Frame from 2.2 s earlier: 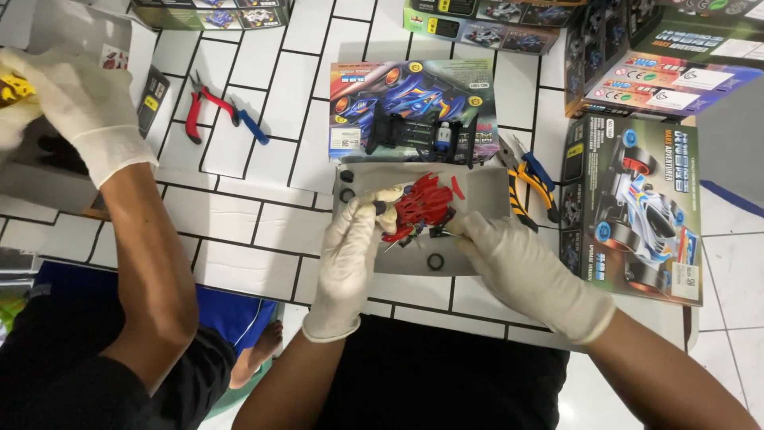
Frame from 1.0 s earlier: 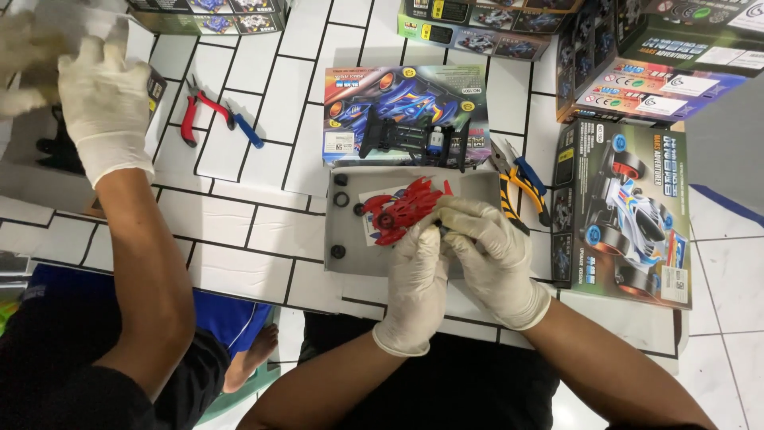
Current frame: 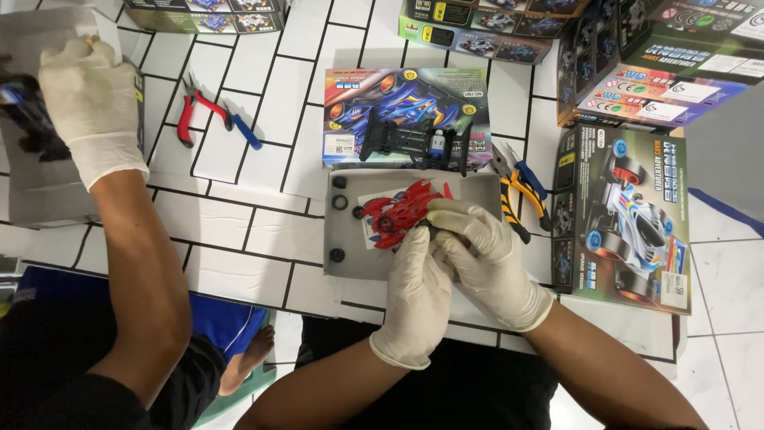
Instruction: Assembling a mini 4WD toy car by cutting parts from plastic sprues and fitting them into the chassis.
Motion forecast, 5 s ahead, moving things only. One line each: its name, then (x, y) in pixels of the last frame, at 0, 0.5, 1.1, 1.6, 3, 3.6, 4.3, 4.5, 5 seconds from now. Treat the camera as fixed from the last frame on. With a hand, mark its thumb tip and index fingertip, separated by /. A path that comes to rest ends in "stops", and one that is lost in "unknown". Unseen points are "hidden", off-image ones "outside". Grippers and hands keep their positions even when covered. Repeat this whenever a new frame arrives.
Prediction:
black toy car chassis: (414, 140) (414, 140) (414, 140) (414, 140) (387, 172) (382, 188) (386, 183) (387, 178) (390, 131)
small silver and blue motor: (437, 145) (437, 145) (437, 145) (437, 145) (420, 176) (415, 197) (422, 194) (425, 195) (484, 167)
black rubber tire ring: (431, 229) hidden hidden (361, 270) stops
small black wheel hub: (431, 229) (404, 264) stops
left hand: (419, 233)/(437, 211) (394, 233)/(411, 210) (369, 228)/(368, 209) (320, 208)/(319, 182) (403, 157)/(408, 154) (398, 177)/(398, 170) (403, 170)/(399, 160) (408, 165)/(408, 165) (421, 125)/(414, 119)
right hand: (440, 230)/(434, 222) (456, 227)/(439, 217) (465, 220)/(450, 204) (477, 205)/(470, 182) (418, 202)/(428, 146) (403, 216)/(422, 173) (405, 211)/(433, 184) (408, 215)/(435, 190) (463, 183)/(502, 156)

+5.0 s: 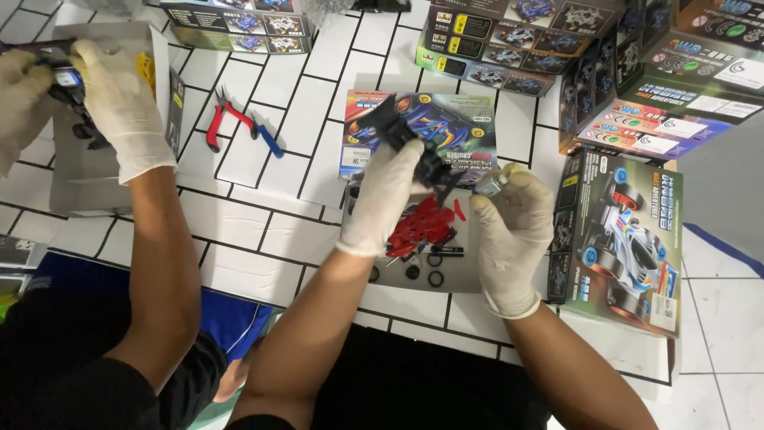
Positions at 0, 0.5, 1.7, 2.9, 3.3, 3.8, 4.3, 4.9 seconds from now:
black toy car chassis: (406, 146) (422, 134) (414, 140) stops
small silver and blue motor: (491, 183) (482, 181) (432, 240) (419, 216) (424, 223) stops
yellow and black pliers: hidden hidden (517, 206) (479, 320) (477, 305) stops
left hand: (434, 142)/(427, 137) (431, 145)/(401, 136) (451, 252)/(438, 219) (412, 220)/(429, 193) (417, 229)/(437, 193) (419, 226)/(437, 192) stops
right hand: (471, 196)/(508, 173) (465, 193)/(498, 171) (515, 244)/(526, 219) (538, 345)/(486, 339) (536, 334)/(470, 304) (537, 330)/(471, 301) (527, 334)/(478, 307) (500, 337)/(476, 289)

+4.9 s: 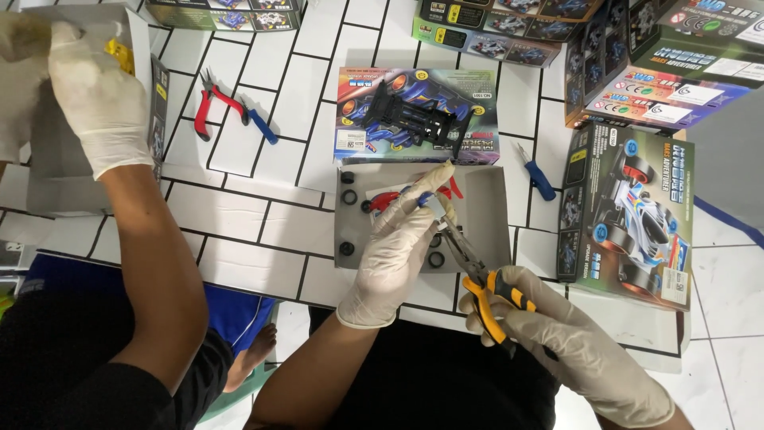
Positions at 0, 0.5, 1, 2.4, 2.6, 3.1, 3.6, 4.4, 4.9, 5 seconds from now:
yellow and black pliers: (487, 285) (488, 288) (491, 297) (462, 289) (465, 290) (478, 296) (465, 338) (492, 298) (529, 291) (536, 285)
left hand: (432, 208)/(445, 171) (439, 210)/(448, 173) (446, 217)/(457, 176) (424, 208)/(452, 224) (430, 206)/(457, 223) (451, 204)/(475, 225) (360, 179)/(401, 185) (467, 245)/(450, 230) (445, 228)/(435, 225) (445, 227)/(438, 219)
right hand: (515, 320)/(486, 272) (511, 323)/(478, 278) (507, 325)/(463, 313) (458, 313)/(466, 336) (459, 315)/(469, 333) (471, 326)/(472, 333) (474, 333)/(470, 329) (499, 319)/(465, 308) (540, 316)/(529, 326) (549, 313)/(526, 297)

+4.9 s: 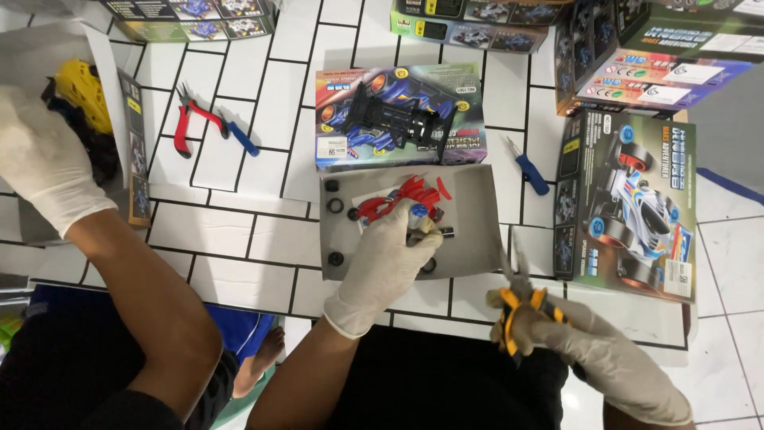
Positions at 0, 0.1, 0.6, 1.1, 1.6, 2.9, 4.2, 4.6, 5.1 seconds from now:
black toy car chassis: (398, 119) (398, 119) (398, 119) (398, 119) (398, 119) (398, 119) (389, 188) (397, 213) (409, 218)
small silver and blue motor: (419, 216) (422, 214) (404, 208) (384, 213) (382, 212) (462, 234) hidden hidden hidden
yellow and black pliers: (523, 297) (531, 288) (545, 269) (558, 253) (547, 226) (506, 198) (518, 212) stops
left hand: (433, 234)/(422, 232) (434, 232)/(425, 225) (391, 200)/(435, 211) (399, 227)/(396, 201) (397, 230)/(390, 206) (393, 166)/(389, 157) (358, 160)/(395, 148) (375, 168)/(405, 174) (387, 179)/(402, 194)
right hand: (534, 325)/(525, 333) (545, 318)/(522, 300) (552, 291)/(528, 272) (572, 274)/(558, 279) (542, 245)/(530, 222) (507, 208)/(522, 188) (408, 251)/(420, 194) (414, 248)/(403, 223) (420, 244)/(411, 230)

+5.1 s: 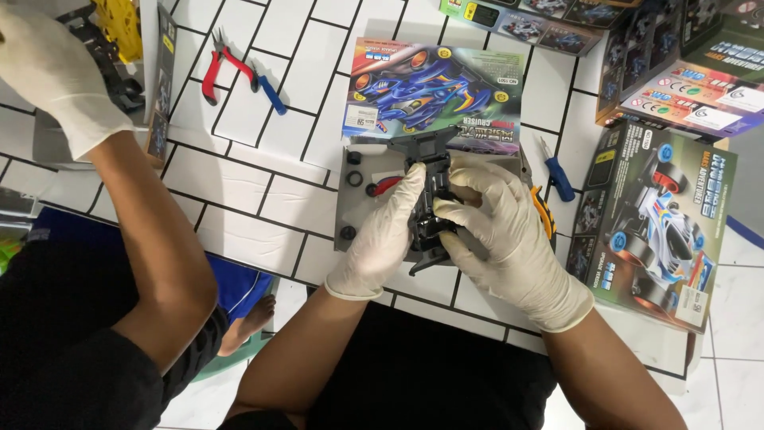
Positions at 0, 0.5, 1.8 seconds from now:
black toy car chassis: (430, 201) (416, 188) (451, 201)
left hand: (417, 154)/(426, 175) (423, 137)/(430, 162) (439, 169)/(458, 160)
right hand: (440, 226)/(435, 208) (455, 220)/(455, 217) (444, 219)/(452, 209)

